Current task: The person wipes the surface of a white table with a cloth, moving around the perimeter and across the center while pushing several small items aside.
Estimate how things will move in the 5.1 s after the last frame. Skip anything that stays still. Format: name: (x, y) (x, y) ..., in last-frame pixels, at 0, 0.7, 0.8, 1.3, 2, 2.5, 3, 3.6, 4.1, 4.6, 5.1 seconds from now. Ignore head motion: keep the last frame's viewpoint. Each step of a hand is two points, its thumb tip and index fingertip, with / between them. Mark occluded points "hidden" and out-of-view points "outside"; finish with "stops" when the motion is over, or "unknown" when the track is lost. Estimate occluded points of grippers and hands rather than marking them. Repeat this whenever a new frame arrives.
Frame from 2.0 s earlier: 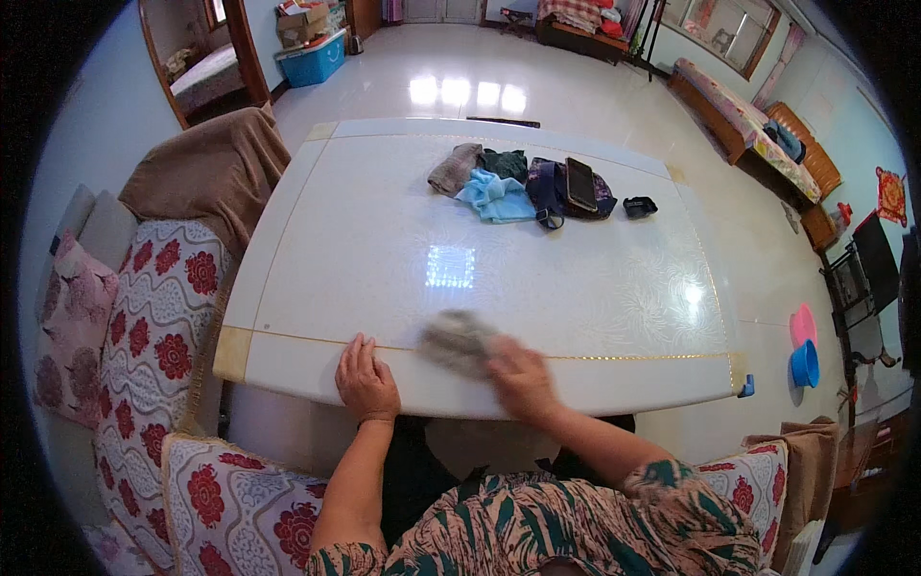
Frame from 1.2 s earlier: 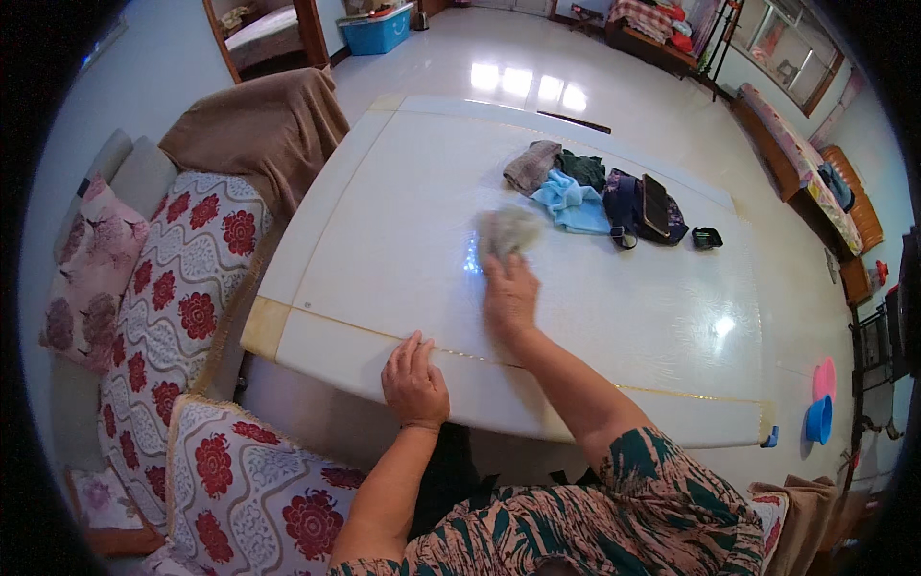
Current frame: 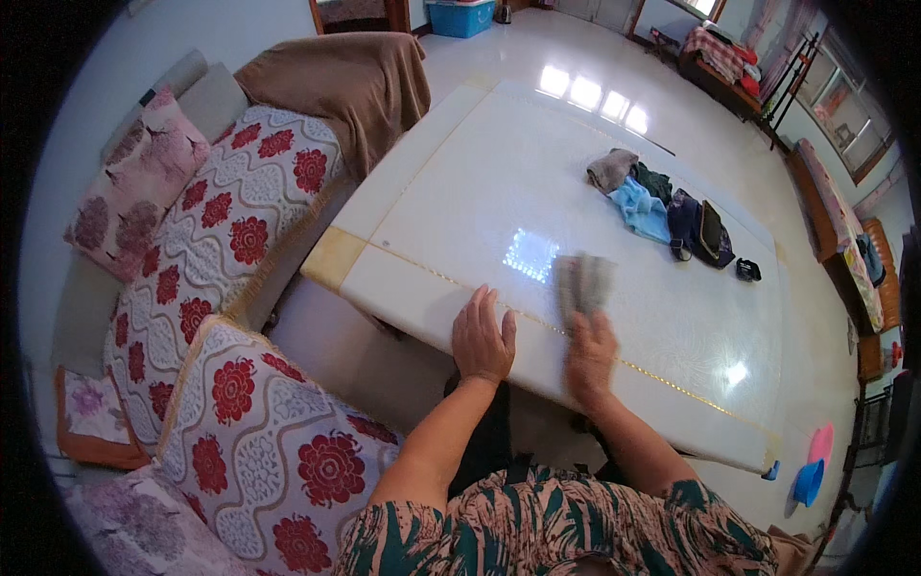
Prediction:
grey wiping cloth: (584, 285) (556, 276) (602, 306) (322, 233) (638, 310) (407, 163) (383, 236) (528, 277) (323, 226) (644, 361) (327, 220)
left hand: (506, 314)/(492, 294) (568, 328)/(566, 307) (588, 352)/(596, 334) (343, 274)/(343, 249) (605, 322)/(621, 317) (400, 192)/(405, 176) (384, 282)/(390, 257) (499, 308)/(514, 297) (342, 258)/(340, 237) (604, 375)/(623, 366) (342, 253)/(335, 229)
right hand: (578, 340)/(574, 319) (621, 370)/(632, 342) (621, 371)/(631, 343) (623, 376)/(633, 346) (622, 380)/(632, 350) (621, 387)/(632, 355) (614, 376)/(628, 347) (650, 392)/(666, 369) (657, 397)/(673, 373) stops

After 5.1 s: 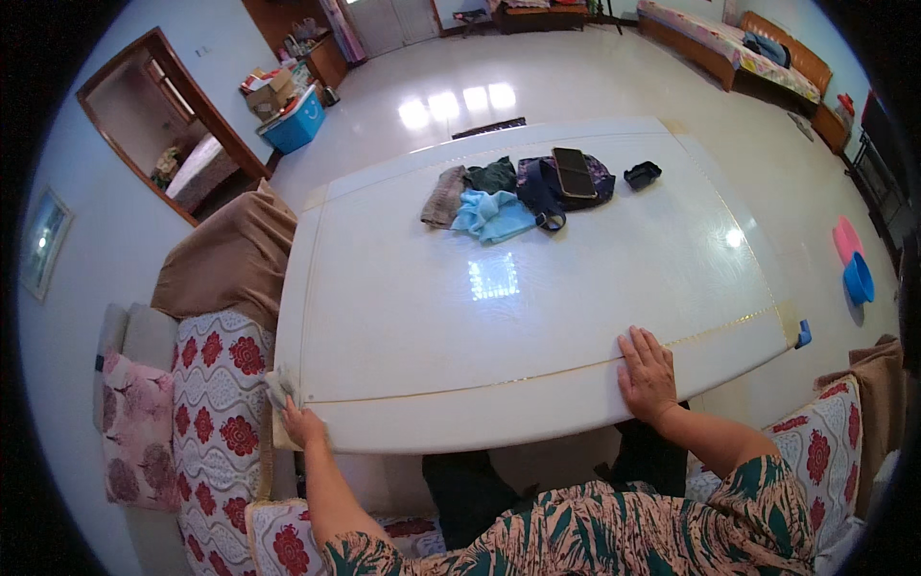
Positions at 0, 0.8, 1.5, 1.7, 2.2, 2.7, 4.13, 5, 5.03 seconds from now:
grey wiping cloth: (281, 389) (566, 321) (627, 328) (605, 321) (731, 276) (520, 342) (583, 341) (532, 295) (542, 283)
left hand: (307, 406)/(291, 391) (531, 356)/(547, 336) (604, 361)/(588, 331) (538, 369)/(528, 349) (526, 385)/(520, 360) (519, 387)/(510, 362) stops
right hand: (626, 371)/(628, 339) (625, 370)/(627, 345) (618, 366)/(633, 333) (592, 376)/(606, 334) (730, 313)/(735, 292) (546, 385)/(530, 362) (618, 367)/(608, 349) (565, 323)/(551, 303) (572, 312)/(559, 293)

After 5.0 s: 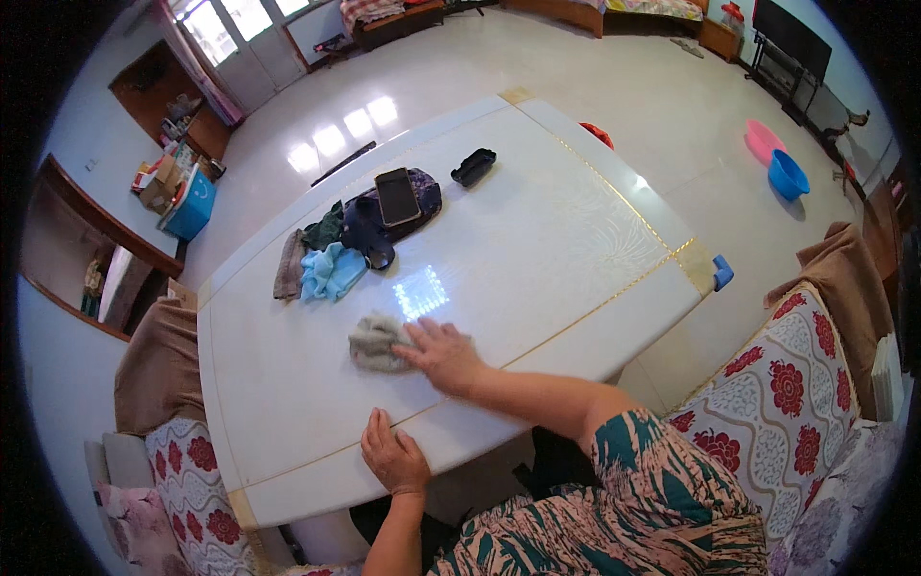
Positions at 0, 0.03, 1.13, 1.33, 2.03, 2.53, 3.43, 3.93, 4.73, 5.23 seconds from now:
grey wiping cloth: (378, 343) (386, 328) (576, 291) (476, 338) (568, 384) (544, 372) (425, 462) (354, 505) (329, 552) (312, 532)
left hand: (398, 435)/(380, 415) (399, 435)/(381, 415) (411, 423)/(390, 403) (408, 419)/(388, 400) (355, 489)/(347, 456) (360, 486)/(356, 458) (255, 556)/(260, 552) (229, 521)/(232, 514) (200, 441)/(204, 437) (200, 389)/(209, 384)
right hand: (421, 358)/(401, 344) (426, 345)/(407, 331) (585, 351)/(580, 317) (513, 391)/(490, 363) (564, 424)/(537, 395) (505, 447)/(513, 396) (375, 508)/(393, 479) (315, 532)/(335, 514) (297, 556)/(302, 550) (287, 520)/(293, 520)

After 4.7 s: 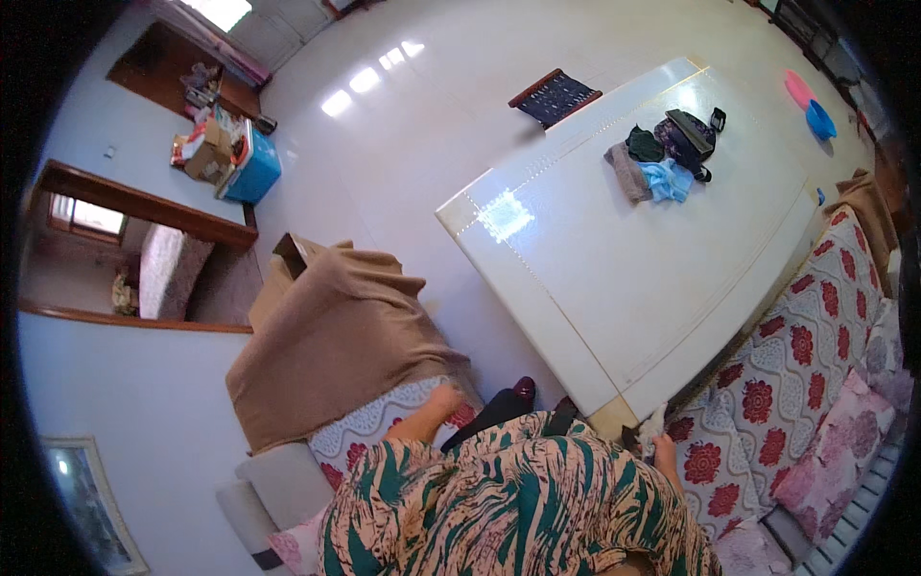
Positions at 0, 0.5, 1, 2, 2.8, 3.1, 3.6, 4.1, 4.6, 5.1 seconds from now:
grey wiping cloth: (652, 429) (627, 423) (571, 371) (481, 327) (452, 240) (504, 236) (566, 211) stops
left hand: (468, 394)/(460, 390) (456, 331)/(455, 323) (417, 278)/(417, 277) (435, 186)/(439, 186) (484, 136)/(489, 138) (497, 140)/(504, 143) (546, 115)/(550, 119) (552, 131)/(561, 137) (565, 138)/(573, 146) (584, 126)/(588, 133)
right hand: (654, 438)/(649, 434) (622, 417)/(621, 415) (556, 366)/(556, 366) (480, 317)/(486, 323) (452, 236)/(458, 236) (494, 210)/(504, 233) (460, 190)/(459, 207) (485, 202)/(485, 218) (483, 209)/(484, 221) (481, 175)/(486, 179)

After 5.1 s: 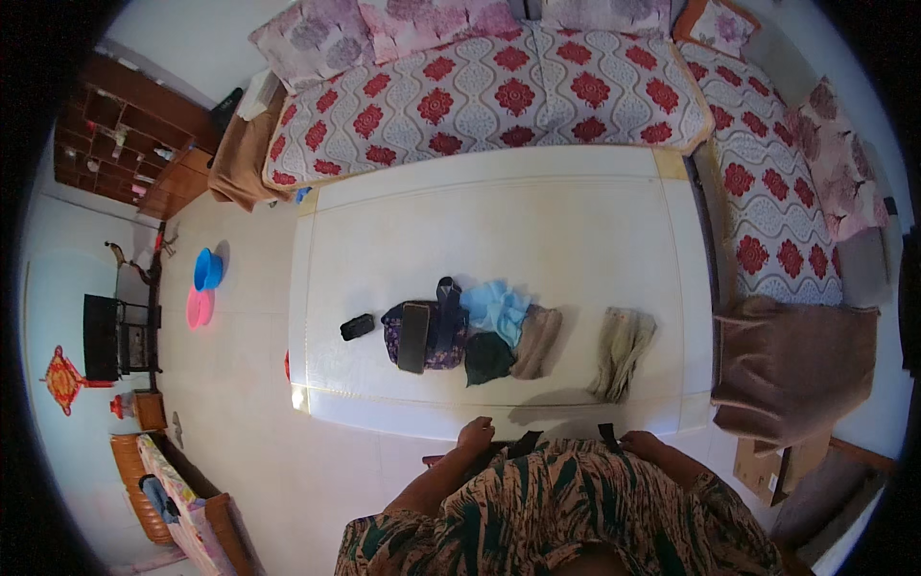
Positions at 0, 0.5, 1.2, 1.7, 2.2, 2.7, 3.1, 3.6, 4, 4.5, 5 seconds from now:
brown folded towel: (535, 341) (535, 341) (535, 341) (535, 341) (535, 341) (535, 341) (535, 341) (530, 322) (522, 271) (522, 226) (517, 233)
light blue cloth: (495, 310) (495, 310) (495, 310) (495, 310) (495, 310) (495, 310) (495, 310) (495, 310) (484, 263) (487, 216) (488, 215)
dark green cloth: (488, 357) (488, 357) (488, 357) (488, 357) (488, 357) (488, 357) (488, 357) (479, 348) (481, 298) (482, 251) (481, 263)
purple floral bag: (424, 334) (424, 334) (424, 334) (424, 334) (424, 334) (424, 334) (424, 334) (422, 332) (429, 289) (430, 244) (428, 246)
black smartphone: (413, 337) (413, 337) (413, 337) (413, 337) (413, 337) (413, 337) (413, 337) (410, 331) (417, 288) (419, 242) (417, 249)
left hand: (492, 431)/(489, 423) (450, 469)/(446, 462) (397, 407)/(382, 393) (395, 402)/(373, 390) (396, 404)/(372, 393) (396, 396)/(375, 383) (414, 384)/(384, 370) (441, 356)/(413, 334) (449, 315)/(425, 292) (451, 267)/(425, 244) (417, 282)/(380, 271)
right hand: (621, 451)/(616, 445) (595, 450)/(592, 443) (534, 476)/(538, 465) (518, 467)/(521, 463) (553, 452)/(556, 451) (544, 433)/(547, 432) (550, 447)/(557, 443) (485, 357)/(505, 327) (482, 306)/(497, 279) (490, 262)/(498, 234) (516, 341)/(531, 315)

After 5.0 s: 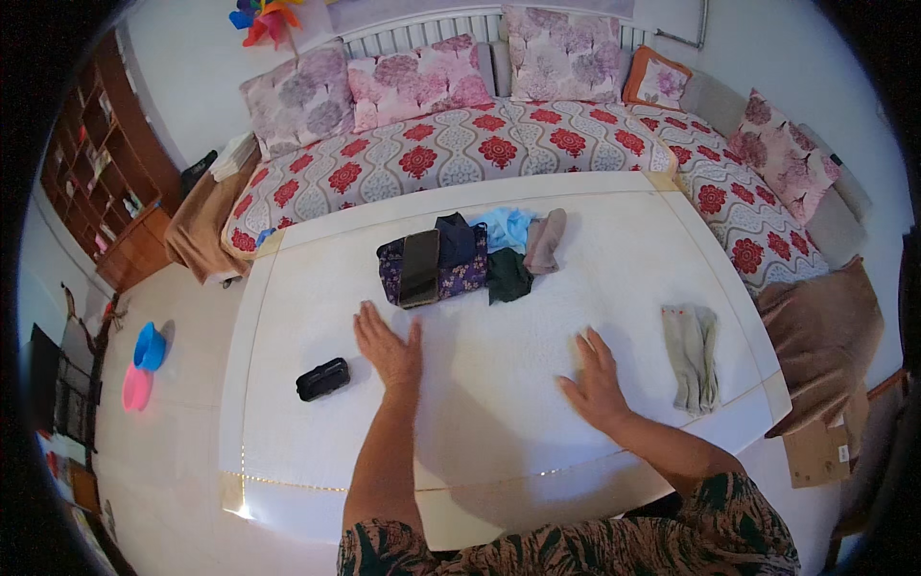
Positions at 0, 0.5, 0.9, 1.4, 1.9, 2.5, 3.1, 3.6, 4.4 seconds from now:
grey wiping cloth: (691, 357) (691, 357) (691, 357) (691, 357) (685, 333) (488, 421) (615, 400) (713, 377) (548, 321)
small black case: (322, 379) (301, 386) (328, 323) (349, 297) stops
left hand: (416, 323)/(367, 303) (329, 392)/(294, 371) (350, 334)/(334, 322) (405, 365)/(372, 346) (491, 535)/(495, 479) (488, 533)/(488, 482) (489, 527)/(485, 480) (489, 529)/(481, 484) (499, 537)/(488, 492)
right hand: (564, 381)/(580, 339) (614, 428)/(615, 408) (612, 433)/(617, 411) (606, 430)/(611, 410) (657, 375)/(680, 336) (526, 457)/(512, 433) (614, 459)/(608, 433) (718, 422)/(721, 400) (554, 363)/(550, 345)

